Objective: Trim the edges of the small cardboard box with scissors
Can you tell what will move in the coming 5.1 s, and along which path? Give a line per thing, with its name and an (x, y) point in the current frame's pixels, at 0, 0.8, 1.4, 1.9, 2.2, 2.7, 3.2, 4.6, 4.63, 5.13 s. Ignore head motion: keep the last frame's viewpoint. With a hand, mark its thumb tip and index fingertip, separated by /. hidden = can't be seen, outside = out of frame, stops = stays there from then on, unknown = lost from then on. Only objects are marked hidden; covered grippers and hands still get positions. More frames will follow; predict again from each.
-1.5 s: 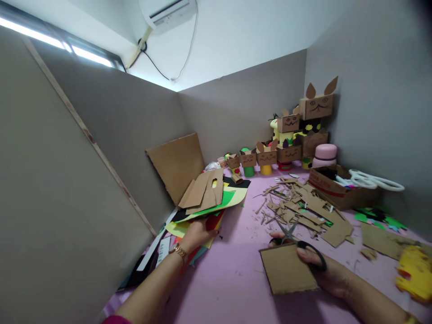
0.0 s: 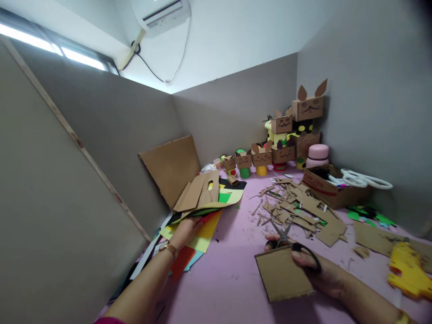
small cardboard box: (283, 274) (283, 274) (280, 272) (283, 274) (283, 275) (283, 276) (283, 272) (268, 257) (268, 257) (262, 245)
pale yellow paper sheet: (216, 202) (208, 186) (219, 200) (214, 200) (215, 207) (212, 193) (211, 216) stops
green paper sheet: (221, 198) (219, 199) (218, 200) (220, 196) (212, 204) stops
stack of flat cardboard pieces: (200, 192) (208, 176) (197, 193) (199, 191) (198, 193) (199, 187) (198, 192) stops
left hand: (206, 224)/(207, 219) (198, 209)/(195, 207) (204, 214)/(205, 221) (206, 223)/(207, 218) (209, 230)/(207, 223) (199, 220)/(197, 215) (223, 247)/(220, 258) (249, 240)/(268, 246) (250, 240)/(268, 246) (241, 232)/(262, 242)
right hand: (293, 254)/(271, 239) (294, 255)/(270, 238) (294, 255)/(270, 237) (295, 255)/(270, 238) (295, 255)/(271, 239) (295, 257)/(271, 239) (295, 256)/(272, 239) (282, 253)/(274, 240) (282, 251)/(275, 240) (287, 275)/(274, 230)

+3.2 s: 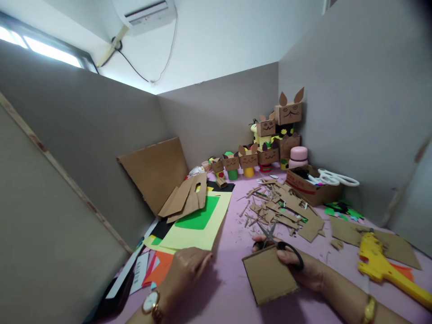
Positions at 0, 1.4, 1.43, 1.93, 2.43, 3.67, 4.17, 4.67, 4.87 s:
small cardboard box: (269, 275) (255, 261) (255, 260) (248, 249) (250, 254) (246, 251) (249, 232) (298, 205) (308, 206)
black-handled scissors: (277, 244) (281, 247) (281, 247) (284, 251) (282, 260) (273, 254) (277, 245) (323, 229) (331, 232)
left hand: (211, 254)/(207, 266) (237, 245)/(255, 249) (237, 245)/(255, 249) (229, 237)/(249, 246) (244, 278)/(233, 228) unknown
right hand: (280, 257)/(258, 242) (267, 255)/(260, 243) (268, 254)/(261, 242) (272, 279)/(260, 233) (264, 283)/(259, 240) (262, 288)/(252, 238) (257, 260)/(260, 222) (307, 215)/(311, 204) (322, 215)/(326, 205)

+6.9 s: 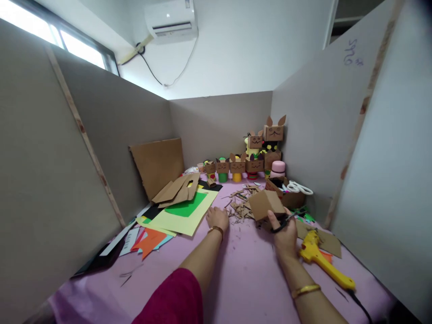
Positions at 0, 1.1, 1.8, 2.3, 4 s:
pale yellow paper sheet: (185, 212) (204, 214) (208, 216) (203, 208) (190, 206)
green paper sheet: (186, 206) (208, 205) (188, 207) (186, 205) (190, 200)
left hand: (227, 210)/(222, 205) (234, 212)/(228, 205) (205, 224)/(205, 214) (195, 221)/(195, 214) (242, 220)/(238, 212)

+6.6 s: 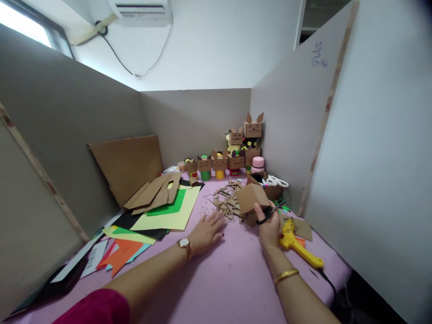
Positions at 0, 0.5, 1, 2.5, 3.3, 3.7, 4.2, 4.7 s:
small cardboard box: (252, 201) (247, 203) (240, 200) (241, 209) (236, 216) (237, 217) (239, 213) (238, 210)
black-handled scissors: (268, 213) (266, 214) (258, 211) (259, 219) (249, 230) (251, 229) (252, 227) (251, 223)
left hand: (224, 241)/(228, 227) (219, 204)/(215, 198) (221, 194)/(218, 189) (206, 237)/(207, 228) (203, 243)/(202, 235) stops
right hand: (262, 204)/(266, 199) (252, 206)/(261, 199) (244, 205)/(254, 199) (243, 215)/(254, 205) (236, 228)/(248, 209) (238, 225)/(248, 210) (239, 221)/(249, 210) (238, 217)/(249, 206)

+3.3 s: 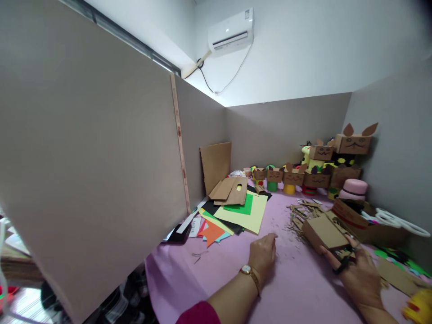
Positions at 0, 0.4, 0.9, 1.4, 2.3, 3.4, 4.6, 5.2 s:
small cardboard box: (325, 236) (325, 236) (330, 233) (328, 230) (327, 230) (328, 228) (323, 226) (332, 227)
black-handled scissors: (346, 259) (348, 258) (351, 257) (348, 251) (348, 250) (348, 248) (347, 249) (359, 250)
left hand: (281, 247)/(279, 239) (281, 248)/(278, 241) (281, 247)/(278, 241) (279, 245)/(276, 239) (279, 242)/(276, 237) (279, 241)/(277, 237) (276, 233)/(273, 234) (275, 230)/(273, 230)
right hand: (326, 248)/(344, 234) (330, 247)/(341, 234) (332, 243)/(342, 234) (331, 238)/(343, 231) (338, 234)/(345, 227) (332, 234)/(344, 228) (327, 234)/(342, 225) (346, 233)/(352, 228)

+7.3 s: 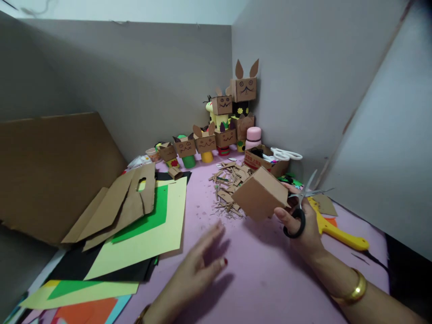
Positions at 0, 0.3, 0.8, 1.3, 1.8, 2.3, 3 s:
small cardboard box: (261, 194) (245, 205) (209, 253) (218, 261) (210, 260) (207, 258) (204, 255)
black-handled scissors: (298, 209) (282, 215) (246, 237) (247, 240) (252, 237) (250, 244) (251, 232)
left hand: (224, 258)/(227, 236) (206, 235)/(200, 214) (215, 282)/(195, 224) (222, 285)/(207, 237) (212, 280)/(203, 237) unknown
right hand: (274, 208)/(281, 183) (259, 216)/(262, 191) (232, 272)/(216, 222) (242, 271)/(220, 238) (241, 262)/(230, 225) (249, 265)/(238, 241) (245, 245)/(237, 228)

